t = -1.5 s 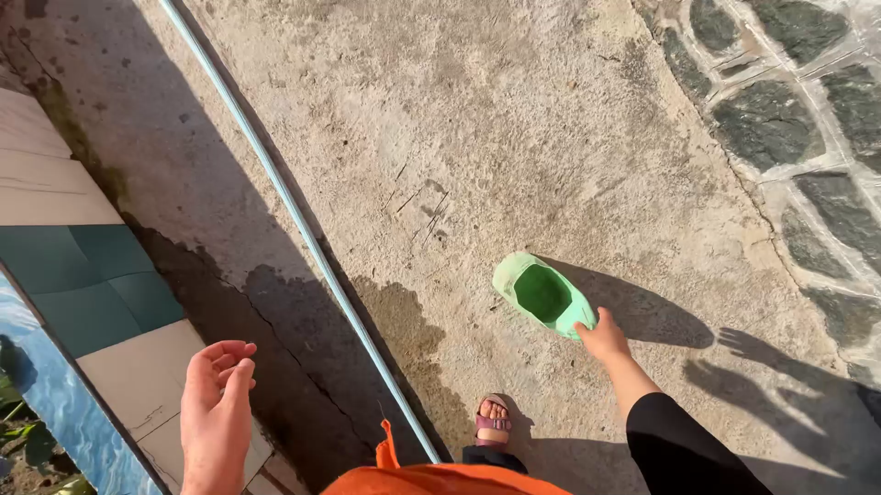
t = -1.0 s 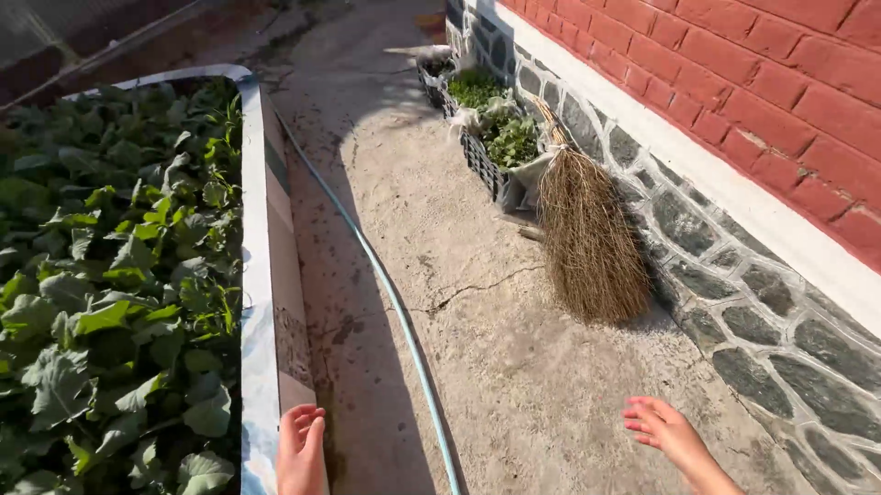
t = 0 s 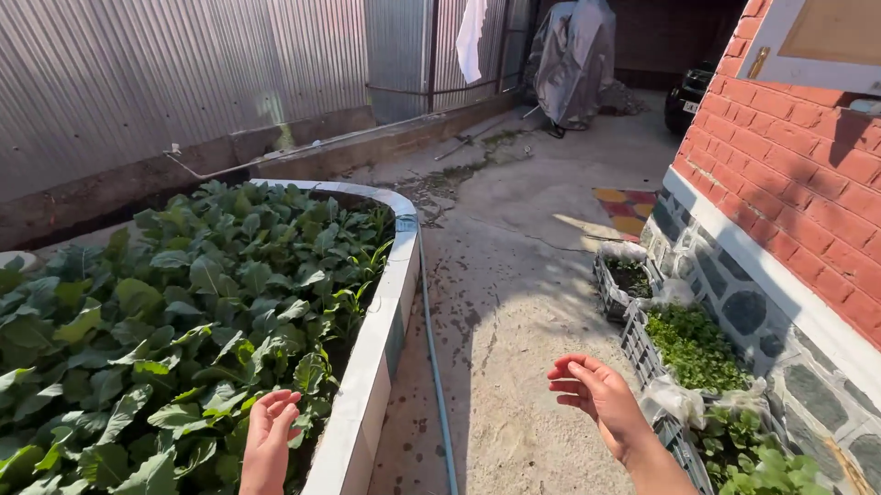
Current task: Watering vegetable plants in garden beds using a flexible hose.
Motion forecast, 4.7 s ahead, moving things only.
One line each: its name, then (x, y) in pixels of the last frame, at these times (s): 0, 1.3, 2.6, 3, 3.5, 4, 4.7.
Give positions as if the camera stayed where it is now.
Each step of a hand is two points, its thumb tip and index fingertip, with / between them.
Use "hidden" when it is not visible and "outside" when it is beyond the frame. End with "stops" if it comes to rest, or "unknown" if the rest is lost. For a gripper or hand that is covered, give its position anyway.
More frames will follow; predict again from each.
light blue garden hose: (431, 346) (431, 346) (431, 346) (431, 346) (392, 223) (381, 174) (401, 185)
left hand: (289, 407)/(289, 394) (410, 135)/(407, 138) (375, 123)/(371, 124) (373, 162)/(368, 165) (370, 192)/(365, 192) (390, 174)/(384, 180) (400, 182)/(408, 188)
right hand: (571, 363)/(558, 366) (493, 131)/(490, 134) (400, 128)/(400, 133) (390, 179)/(392, 182) (383, 222)/(386, 221) (383, 174)/(381, 175) (383, 167)/(387, 174)

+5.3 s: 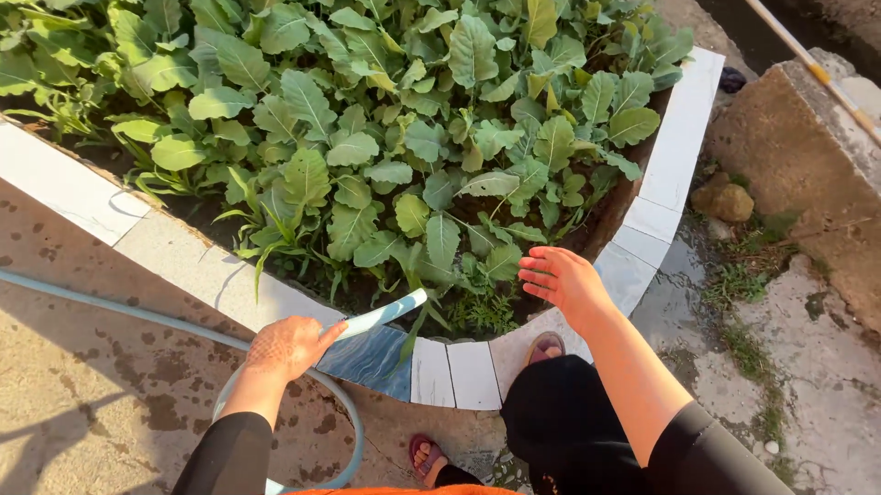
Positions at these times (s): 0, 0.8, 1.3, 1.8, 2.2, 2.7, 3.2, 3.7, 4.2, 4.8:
light blue garden hose: (330, 334) (363, 301) (402, 289) (398, 298) (375, 312) (342, 329) (336, 303) (378, 283) (421, 226) (394, 220)
left hand: (344, 321)/(311, 351) (418, 271)/(379, 284) (462, 257)/(424, 270) (455, 269)/(417, 278) (425, 285)/(388, 291) (375, 299)/(336, 318) (340, 265)/(335, 320) (320, 233)/(350, 253) outside/(8, 338) outside
right hand: (547, 251)/(531, 252) (611, 234)/(593, 232) (637, 250)/(619, 246) (631, 252)/(614, 248) (592, 241)/(575, 237) (538, 230)/(522, 229) (449, 243)/(439, 249) (339, 285)/(360, 291) (349, 226)/(353, 229) (294, 219)/(305, 224)

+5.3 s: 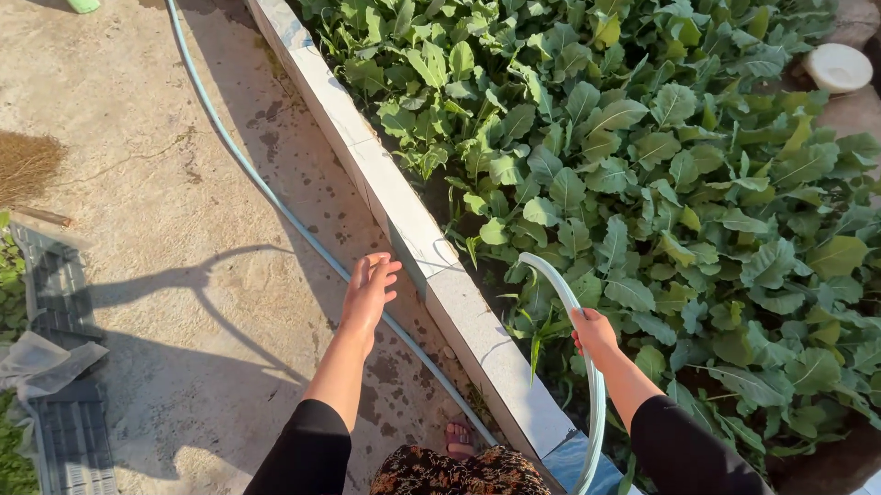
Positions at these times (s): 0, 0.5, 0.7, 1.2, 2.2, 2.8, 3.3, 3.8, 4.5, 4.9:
light blue garden hose: (582, 327) (553, 288) (544, 273) (515, 253) (488, 221) (479, 196) (473, 181) (465, 168) (434, 122) (402, 99)
left hand: (384, 257)/(389, 256) (333, 200)/(346, 203) (314, 182)/(327, 186) (287, 145)/(301, 149) (300, 83)/(309, 90) (303, 66)/(312, 71) (301, 59)/(310, 64) (282, 46)/(291, 52) (241, 9)/(251, 15) outside
right hand: (574, 311)/(575, 314) (542, 272)/(549, 277) (533, 258)/(541, 264) (502, 239)/(515, 244) (479, 210)/(491, 220) (468, 185)/(478, 194) (462, 170)/(471, 180) (453, 158)/(464, 168) (423, 113)/(437, 123) (390, 89)/(405, 99)

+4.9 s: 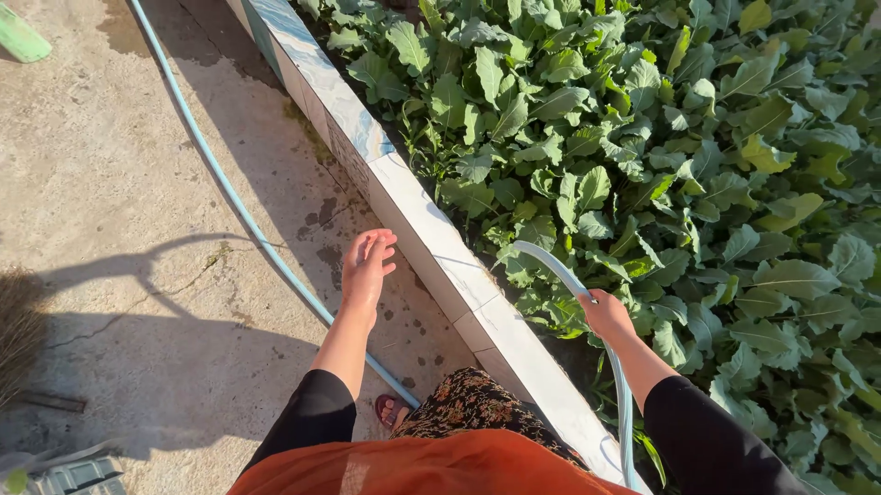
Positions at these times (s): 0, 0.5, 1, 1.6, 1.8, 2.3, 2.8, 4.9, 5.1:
light blue garden hose: (592, 305) (563, 269) (536, 251) (540, 250) (541, 247) (520, 226) (504, 192) (454, 121) (443, 104)
left hand: (382, 237)/(390, 233) (349, 196)/(357, 193) (373, 134)/(380, 135) (393, 118)/(397, 120) (398, 106)/(402, 109) (376, 99)/(382, 102) (345, 69)/(352, 74) outside outside
right hand: (580, 297)/(585, 296) (550, 259)/(557, 260) (525, 244)/(529, 249) (529, 241)/(531, 247) (530, 237)/(533, 244) (507, 216)/(512, 223) (489, 180)/(498, 187) (445, 109)/(453, 120) (432, 91)/(441, 103)

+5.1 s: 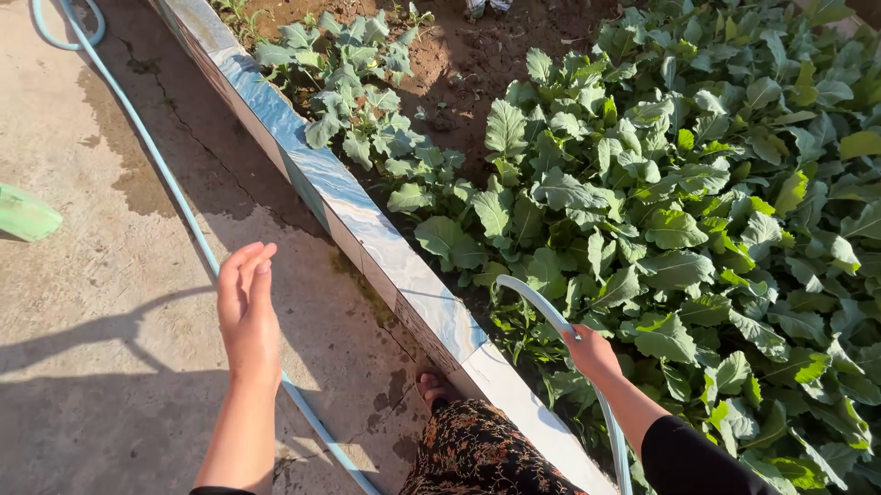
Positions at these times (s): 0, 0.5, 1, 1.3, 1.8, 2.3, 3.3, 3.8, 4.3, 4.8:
light blue garden hose: (578, 342) (500, 265) (470, 227) (450, 206) (413, 175) (426, 171) (440, 171) (450, 183) (461, 191) (464, 211)
left hand: (258, 269)/(259, 252) (266, 179)/(265, 171) (250, 136)/(252, 131) (240, 98)/(245, 95) (213, 48)/(216, 44) (257, 39)/(260, 32) (269, 56)/(274, 50) (277, 67)/(282, 59) (290, 65)/(295, 56) (294, 68)/(300, 58)
right hand: (566, 331)/(569, 332) (488, 250)/(493, 253) (458, 213)/(458, 221) (439, 193)/(440, 205) (399, 161)/(411, 172) (411, 155)/(420, 169) (430, 152)/(433, 182) (439, 166)/(442, 193) (450, 177)/(462, 184) (456, 193)/(464, 207)

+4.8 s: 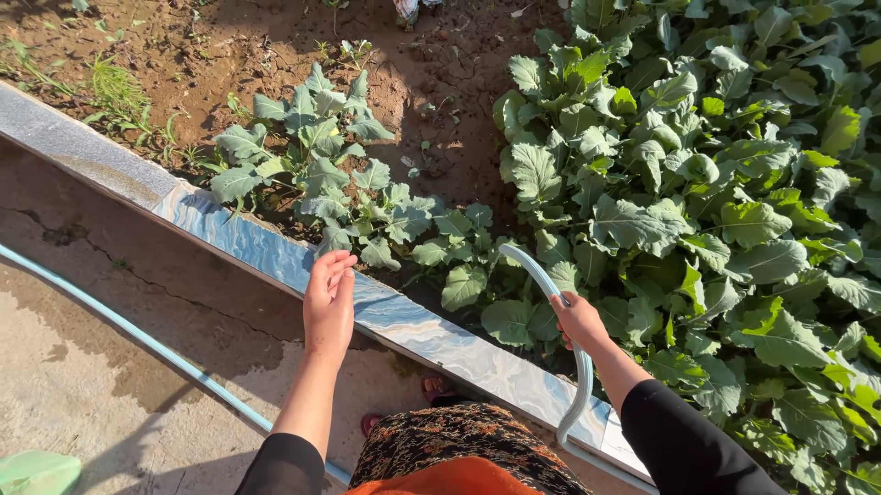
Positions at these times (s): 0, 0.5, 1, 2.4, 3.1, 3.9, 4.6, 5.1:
light blue garden hose: (566, 311) (505, 305) (425, 274) (216, 151) (144, 125) (55, 96) (25, 67) (61, 79)
left hand: (349, 274)/(347, 255) (283, 290)/(279, 272) (160, 314)/(153, 297) outside outside outside outside outside
right hand: (553, 298)/(558, 300) (487, 296)/(495, 317) (407, 265)/(419, 286) (194, 141)/(215, 165) (128, 113)/(144, 138) (32, 80)/(61, 106) (7, 55)/(27, 82) (48, 66)/(63, 91)

